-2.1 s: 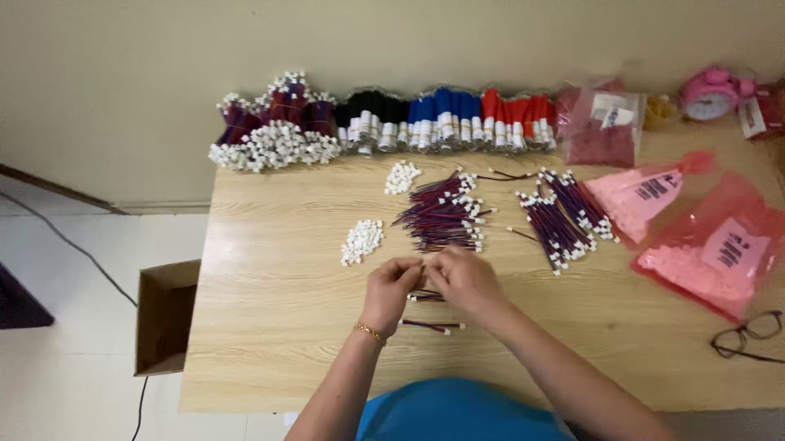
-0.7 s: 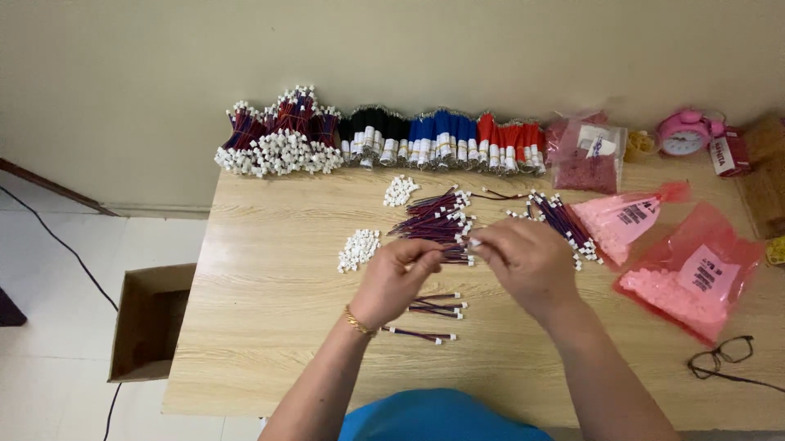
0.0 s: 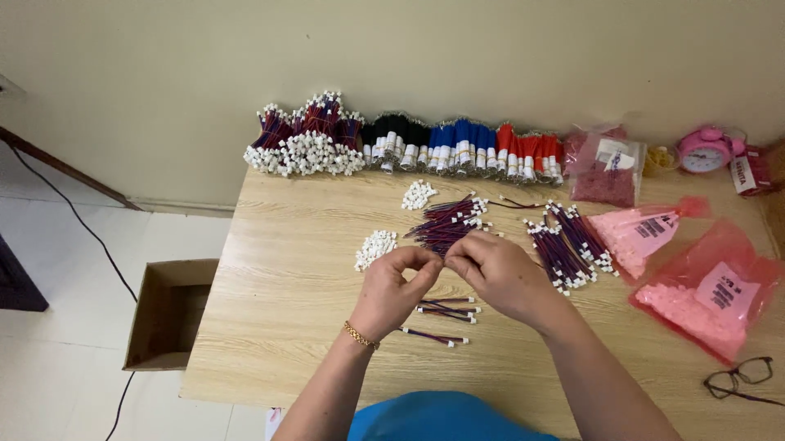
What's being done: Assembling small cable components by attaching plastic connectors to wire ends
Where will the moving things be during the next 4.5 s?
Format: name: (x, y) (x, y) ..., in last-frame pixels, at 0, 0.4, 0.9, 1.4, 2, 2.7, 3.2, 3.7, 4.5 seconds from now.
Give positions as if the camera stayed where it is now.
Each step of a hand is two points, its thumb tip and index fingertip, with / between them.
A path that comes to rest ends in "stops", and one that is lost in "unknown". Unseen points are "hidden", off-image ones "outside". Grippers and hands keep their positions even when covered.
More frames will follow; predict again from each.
short red and blue cable: (443, 258) (444, 260) (437, 270) (447, 272) (452, 263) (442, 273) stops
left hand: (436, 263)/(441, 259) (431, 257)/(433, 255) (428, 272)/(429, 275) (393, 259)/(391, 249) (393, 251)/(391, 254) (427, 277)/(424, 265) (428, 280)/(428, 267) stops
right hand: (451, 261)/(449, 262) (454, 259)/(451, 260) (441, 270)/(436, 270) (444, 275)/(445, 276) (448, 275)/(449, 274) (444, 285)/(451, 286) (441, 283)/(450, 286) (446, 281)/(456, 283) (445, 275)/(449, 277)

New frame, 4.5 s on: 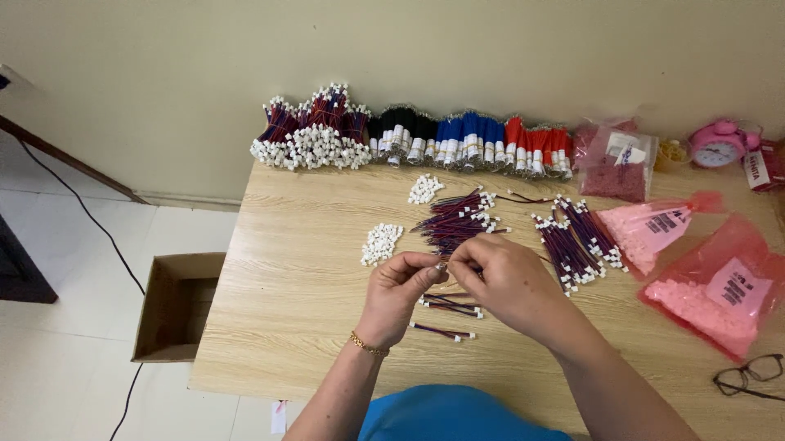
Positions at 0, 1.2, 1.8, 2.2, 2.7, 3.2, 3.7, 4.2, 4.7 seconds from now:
small white plastic connector: (440, 266) (445, 263) (447, 260) (444, 260) (444, 261) (435, 250) (434, 251) (435, 252) (434, 272)
left hand: (440, 269)/(439, 258) (442, 265)/(443, 256) (447, 262)/(447, 253) (446, 263)/(446, 254) (443, 261)/(443, 252) (429, 256)/(431, 248) (430, 255)/(432, 246) (431, 255)/(434, 245) (431, 275)/(430, 267)
right hand: (454, 270)/(458, 272) (462, 255)/(461, 262) (457, 266)/(457, 269) (452, 261)/(453, 262) (454, 268)/(456, 270) (448, 256)/(440, 251) (452, 258)/(455, 258) (454, 250)/(458, 257) (443, 279)/(447, 275)

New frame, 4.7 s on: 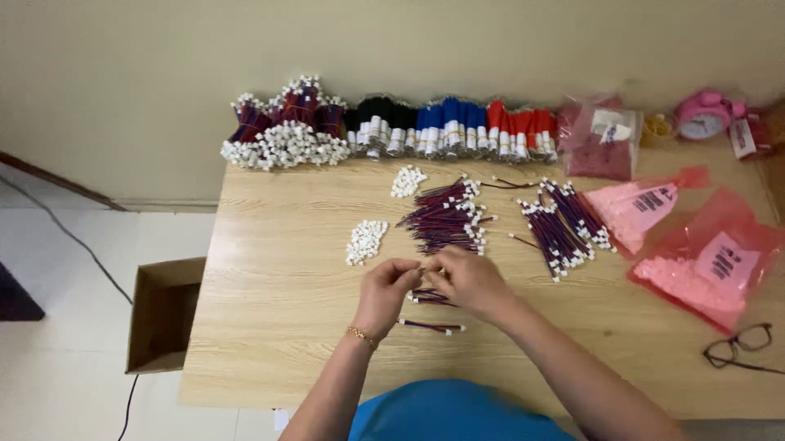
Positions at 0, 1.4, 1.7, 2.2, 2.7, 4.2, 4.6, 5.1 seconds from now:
short red and blue cable: (428, 271) (441, 292) (441, 292) (441, 292) (441, 292) (441, 292) (441, 292) hidden
short red and blue cable: hidden (458, 209) (446, 230) (460, 244) (456, 255) (432, 257) (425, 259) (428, 285)
left hand: (418, 273)/(417, 265) (441, 238)/(439, 213) (446, 244)/(443, 216) (437, 261)/(435, 232) (451, 262)/(458, 257) (420, 256)/(422, 252) (414, 264)/(415, 267) (377, 281)/(377, 276)
right hand: (430, 278)/(434, 273) (481, 214)/(479, 203) (463, 237)/(457, 225) (484, 242)/(476, 231) (467, 259)/(463, 248) (441, 256)/(443, 259) (434, 257)/(427, 253) (426, 293)/(429, 292)

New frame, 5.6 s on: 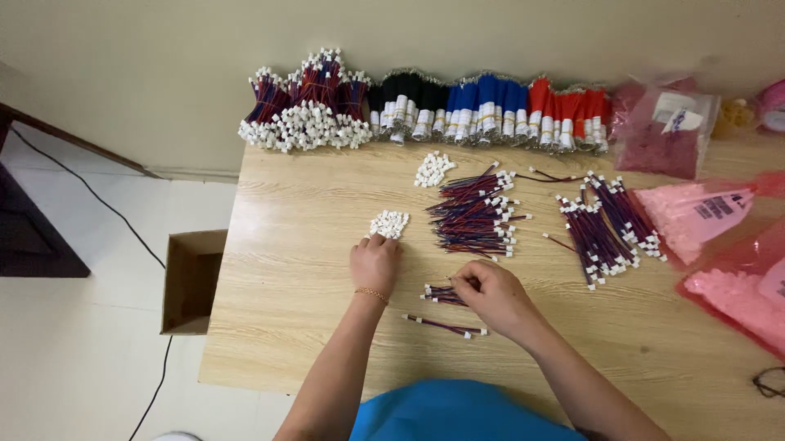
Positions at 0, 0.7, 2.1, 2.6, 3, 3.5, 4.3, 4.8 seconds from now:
small white plastic connector: hidden (430, 254) (439, 278) (440, 276) stops
left hand: (399, 250)/(394, 246) (421, 247)/(434, 244) (434, 271)/(442, 269) (435, 270)/(443, 267) (436, 271)/(440, 269) (423, 265)/(432, 260) stops

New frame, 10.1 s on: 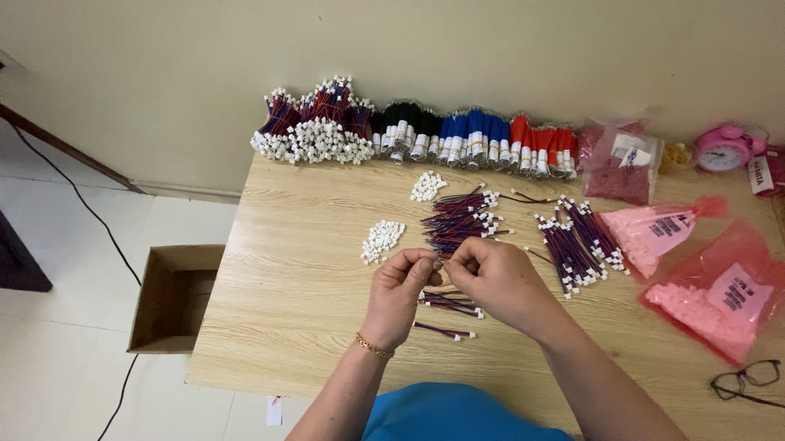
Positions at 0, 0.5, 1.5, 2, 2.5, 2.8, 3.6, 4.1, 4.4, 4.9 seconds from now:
short red and blue cable: (449, 263) (450, 264) (450, 264) (444, 254) (441, 246) (456, 254) (441, 266) (436, 260) (440, 254) (448, 244)
small white plastic connector: (438, 263) (439, 265) (443, 265) (433, 252) (431, 241) (444, 249) (434, 259) (429, 252) (434, 249) (443, 242)
left hand: (428, 259)/(435, 255) (430, 259)/(437, 257) (435, 263)/(442, 260) (424, 251)/(432, 246) (425, 240)/(432, 235) (436, 245)/(443, 242) (422, 256)/(433, 250) (423, 252)/(429, 246) (426, 245)/(433, 242) (435, 239)/(441, 233)
right hand: (450, 272)/(454, 276) (456, 268)/(459, 273) (453, 273)/(453, 276) (450, 258)/(450, 251) (449, 253)/(455, 252) (464, 254)/(470, 248) (446, 266)/(452, 276) (444, 258)/(446, 268) (449, 249)/(447, 261) (455, 239)/(456, 249)

